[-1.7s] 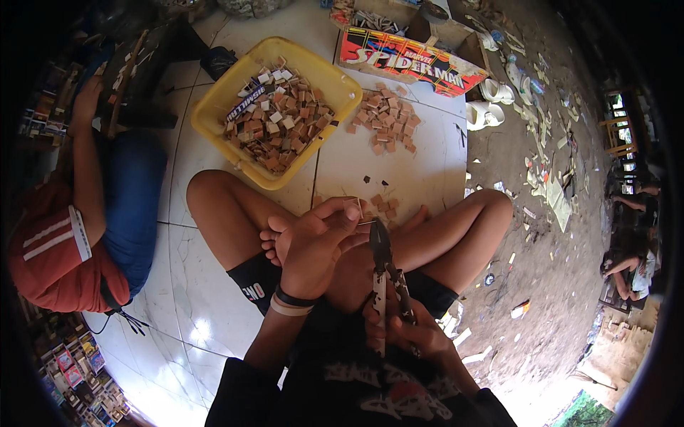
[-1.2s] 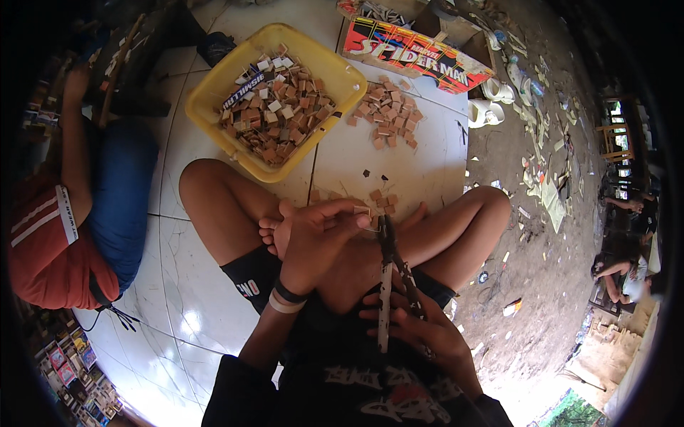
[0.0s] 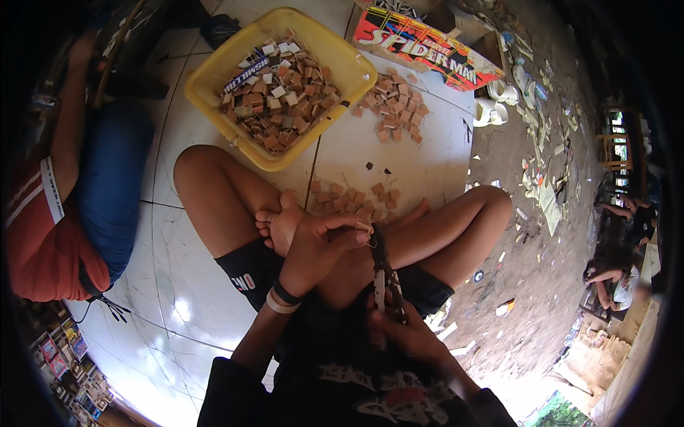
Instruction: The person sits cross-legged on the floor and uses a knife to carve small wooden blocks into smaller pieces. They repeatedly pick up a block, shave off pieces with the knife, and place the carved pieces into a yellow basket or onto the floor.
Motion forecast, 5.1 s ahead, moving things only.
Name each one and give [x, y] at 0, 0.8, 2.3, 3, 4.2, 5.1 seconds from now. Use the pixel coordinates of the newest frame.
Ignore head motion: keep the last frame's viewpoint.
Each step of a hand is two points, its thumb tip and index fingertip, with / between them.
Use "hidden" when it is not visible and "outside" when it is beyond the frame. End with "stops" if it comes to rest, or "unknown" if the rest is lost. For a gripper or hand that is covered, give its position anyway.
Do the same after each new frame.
metal pliers with worn white handles: [384, 278] [406, 268] [394, 270] [390, 265] [396, 263] [400, 274]
small square wooden tile with wire: hidden hidden [370, 226] [378, 223] [357, 213] [379, 208]
left hand: [364, 235]/[367, 225] [349, 216]/[342, 207] [363, 233]/[374, 218] [371, 226]/[378, 212] [361, 217]/[359, 201] [379, 210]/[380, 201]
right hand: [371, 316]/[366, 301] [398, 285]/[393, 273] [389, 307]/[395, 271] [395, 298]/[407, 258] [393, 299]/[401, 258] [414, 322]/[378, 295]

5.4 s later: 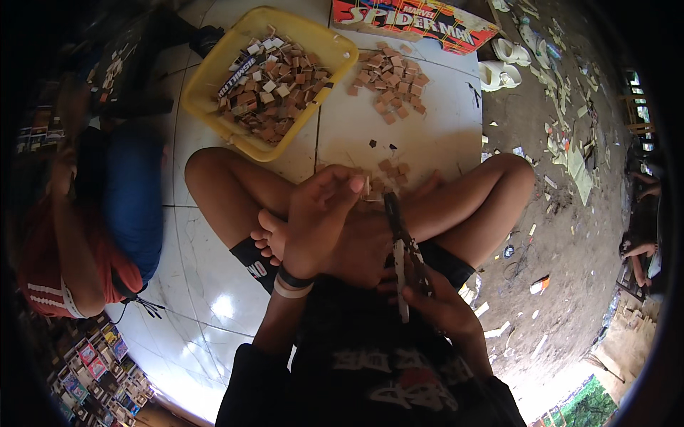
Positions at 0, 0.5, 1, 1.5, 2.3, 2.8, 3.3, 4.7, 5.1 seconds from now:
metal pliers with worn white handles: [403, 250] [404, 256] [403, 258] [401, 259] [426, 247] [421, 245] [409, 238] [404, 233] [394, 230]
small square wooden tile with wire: [366, 186] [376, 199] [375, 202] [375, 205] hidden hidden hidden hidden hidden
small square wooden tile with wire: hidden hidden hidden hidden hidden [374, 167] [376, 166] [367, 178] [363, 178]
left hand: [360, 182]/[361, 179] [377, 202]/[380, 194] [376, 208]/[379, 197] [375, 210]/[379, 199] [368, 179]/[368, 165] [373, 173]/[371, 165] [382, 170]/[374, 159] [375, 184]/[362, 170] [368, 184]/[361, 166]
right hand: [401, 290]/[393, 257] [405, 300]/[391, 273] [406, 304]/[390, 283] [396, 301]/[384, 277] [418, 271]/[417, 248] [411, 274]/[412, 248] [399, 282]/[399, 252] [390, 285]/[395, 248] [386, 281]/[397, 227]

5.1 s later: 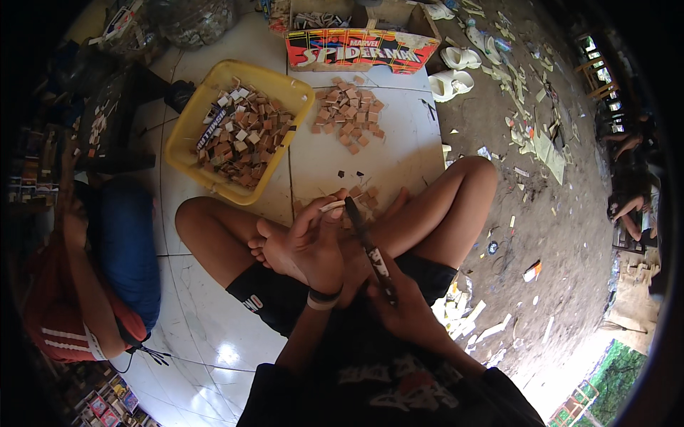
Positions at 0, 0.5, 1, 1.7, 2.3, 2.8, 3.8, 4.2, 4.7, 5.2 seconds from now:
metal pliers with worn white handles: [370, 248] [371, 242] [384, 247] [384, 251] [380, 268] [384, 258] [412, 253] [449, 225] stops
left hand: [338, 210]/[329, 196] [329, 204]/[323, 191] [329, 205]/[325, 197] [343, 206]/[337, 194] [343, 210]/[347, 194] [322, 209]/[325, 200] [337, 165]/[323, 135] [347, 186]/[317, 131] [335, 226]/[327, 195] [236, 303]/[233, 296]
right hand: [371, 294]/[372, 245] [382, 278]/[384, 226] [387, 286]/[386, 235] [383, 289]/[385, 240] [392, 307]/[367, 285] [385, 294]/[376, 264] [405, 277]/[406, 252] [442, 249]/[456, 214] [447, 246]/[461, 210] [466, 212]/[482, 185]

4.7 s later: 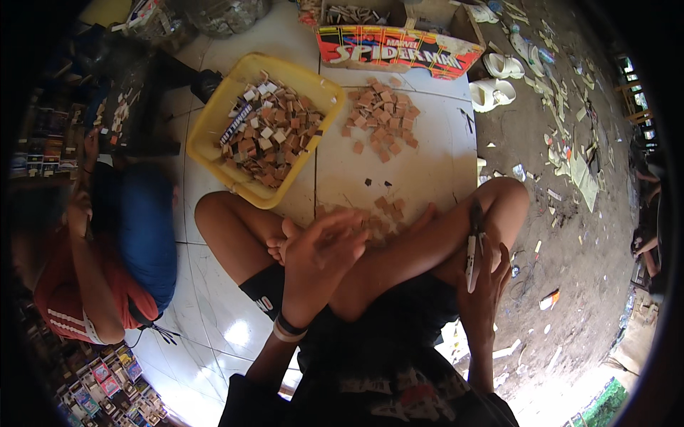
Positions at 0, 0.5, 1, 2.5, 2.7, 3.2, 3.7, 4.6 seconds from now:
metal pliers with worn white handles: [476, 243] [474, 245] [474, 257] stops
left hand: [352, 243]/[348, 209] [248, 299]/[246, 292] [326, 345]/[326, 345] [311, 340]/[305, 329] [309, 340]/[303, 329] [306, 346]/[296, 333] [304, 333]/[299, 316] [287, 332]/[289, 324]
right hand: [467, 271]/[487, 237] [492, 240]/[513, 214] [426, 338]/[414, 344] [376, 281]/[357, 291] [375, 291]/[357, 301] [433, 347]/[428, 348] [450, 337]/[456, 336] [446, 340]/[455, 339]

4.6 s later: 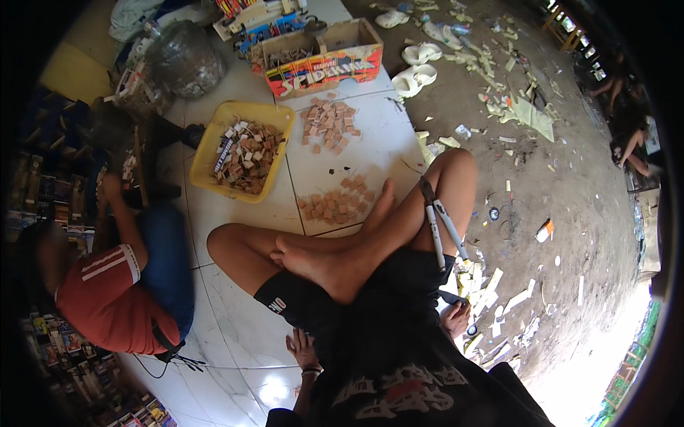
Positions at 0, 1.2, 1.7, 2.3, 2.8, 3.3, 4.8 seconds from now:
metal pliers with worn white handles: [437, 217] [449, 201] [391, 233] [387, 227] [380, 228] [371, 235] [373, 244]
small square wooden tile with wire: hidden hidden [322, 206] [322, 201] [321, 203] [314, 205] [307, 210]
left hand: [308, 341]/[307, 332] [311, 215]/[307, 205] [324, 210]/[324, 196] [324, 205]/[322, 195] [323, 209]/[319, 196] [313, 208]/[308, 199] [309, 213]/[313, 209]
right hand: [458, 301]/[468, 299] [452, 228]/[458, 201] [390, 260]/[387, 224] [380, 259]/[380, 224] [374, 264]/[373, 232] [374, 260]/[364, 219] [371, 268]/[365, 230]

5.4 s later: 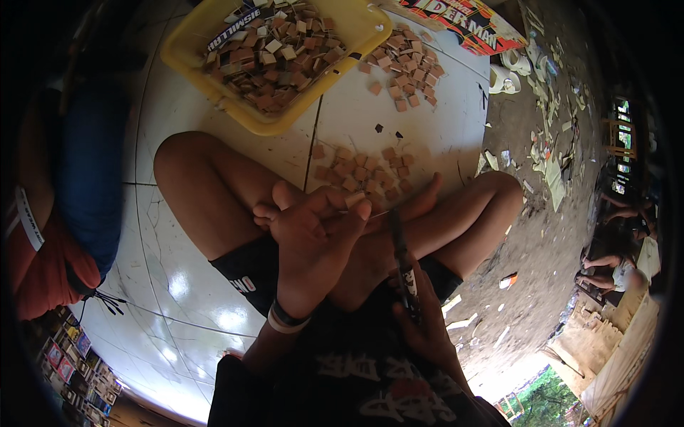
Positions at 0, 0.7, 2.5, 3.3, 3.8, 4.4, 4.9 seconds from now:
metal pliers with worn white handles: [405, 267] [403, 269] [422, 261] [402, 270] [402, 274] [375, 266] [414, 267]
small square wooden tile with wire: hidden hidden hidden [382, 206] [373, 209] [359, 220] [358, 200]
left hand: [364, 207]/[358, 209] [377, 210]/[372, 199] [328, 172]/[338, 157] [386, 215]/[376, 195] [377, 218]/[366, 198] [357, 224]/[357, 212] [363, 208]/[349, 185]
right hand: [395, 304]/[409, 253] [393, 303]/[409, 257] [417, 300]/[415, 261] [393, 324]/[405, 268] [390, 324]/[410, 272] [382, 316]/[396, 263] [406, 307]/[434, 259]

